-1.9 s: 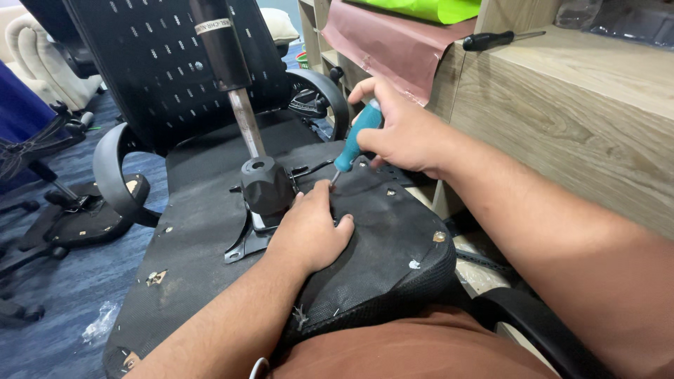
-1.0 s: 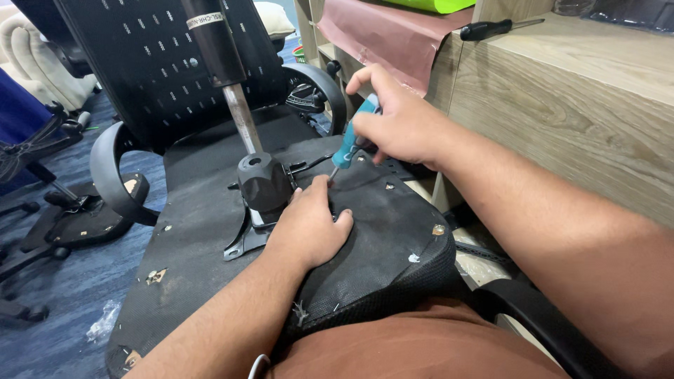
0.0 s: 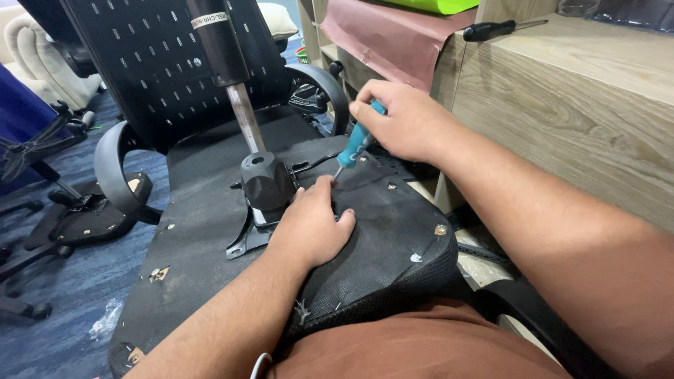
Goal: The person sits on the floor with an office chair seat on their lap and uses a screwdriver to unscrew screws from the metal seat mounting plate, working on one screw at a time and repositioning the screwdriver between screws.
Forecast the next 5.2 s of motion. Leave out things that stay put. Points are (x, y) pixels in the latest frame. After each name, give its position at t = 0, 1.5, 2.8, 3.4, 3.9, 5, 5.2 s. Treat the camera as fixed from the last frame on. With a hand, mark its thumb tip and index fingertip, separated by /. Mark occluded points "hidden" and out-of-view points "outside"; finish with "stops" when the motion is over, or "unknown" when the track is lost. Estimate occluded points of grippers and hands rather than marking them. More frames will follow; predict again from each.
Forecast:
right hand: (357, 116)/(363, 117) (357, 117)/(352, 104) (359, 120)/(357, 108) (355, 114)/(359, 109) (346, 104)/(357, 106) (357, 112)/(351, 102) (352, 107)/(364, 114)

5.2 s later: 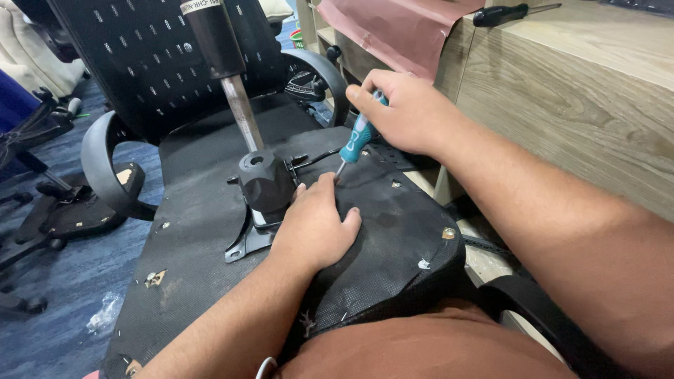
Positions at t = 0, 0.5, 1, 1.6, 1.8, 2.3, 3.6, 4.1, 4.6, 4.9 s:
right hand: (355, 99)/(367, 106) (340, 98)/(356, 99) (340, 100)/(359, 97) (353, 106)/(351, 90) (351, 104)/(357, 95) (347, 96)/(360, 99) (355, 104)/(366, 100) (352, 108)/(349, 87) (361, 98)/(354, 93) (359, 106)/(359, 93)

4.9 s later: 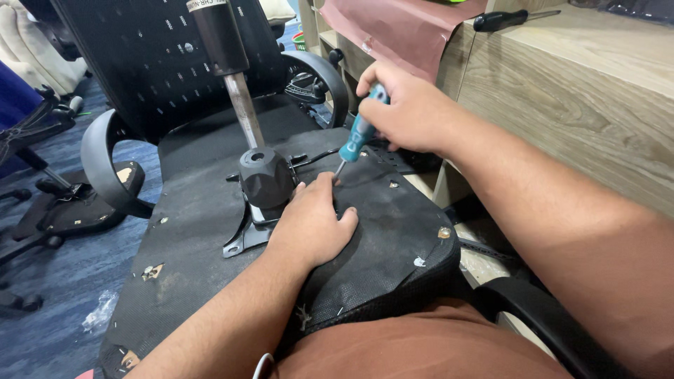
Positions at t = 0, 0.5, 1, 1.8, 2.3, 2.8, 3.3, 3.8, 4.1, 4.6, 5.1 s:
left hand: (352, 213)/(333, 182) (351, 214)/(331, 181) (351, 214)/(331, 182) (350, 213)/(331, 182) (350, 214)/(330, 182) (358, 191)/(324, 137) (478, 296)/(471, 171) (492, 297)/(488, 177) (489, 292)/(485, 175) (483, 275)/(478, 167) (477, 275)/(474, 173)
right hand: (360, 106)/(360, 93) (358, 114)/(352, 92) (349, 106)/(352, 82) (357, 116)/(357, 94) (335, 98)/(357, 102) (348, 113)/(345, 96) (338, 107)/(353, 99) (334, 108)/(351, 100) (336, 108)/(353, 101) (337, 114)/(353, 103) (344, 106)/(353, 99)

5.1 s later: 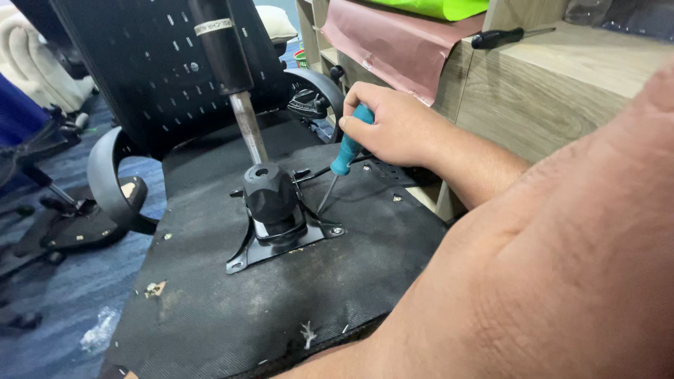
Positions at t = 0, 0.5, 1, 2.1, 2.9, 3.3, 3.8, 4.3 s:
left hand: (475, 300)/(471, 198) (475, 260)/(458, 154) (346, 197)/(325, 172) (345, 206)/(328, 180) (347, 206)/(329, 182) (348, 206)/(331, 182) (349, 206)/(333, 187) (349, 207)/(330, 181)

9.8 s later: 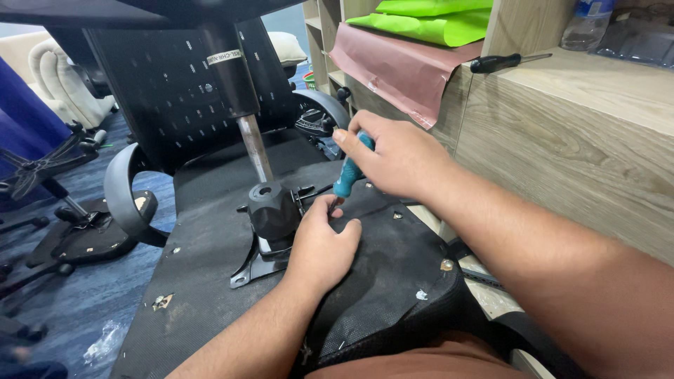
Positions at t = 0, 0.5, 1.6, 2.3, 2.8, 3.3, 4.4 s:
right hand: (340, 141)/(353, 140) (348, 158)/(344, 131) (329, 140)/(344, 139) (337, 140)/(350, 135) (340, 143)/(345, 140) (347, 154)/(339, 132) (341, 146)/(340, 139)

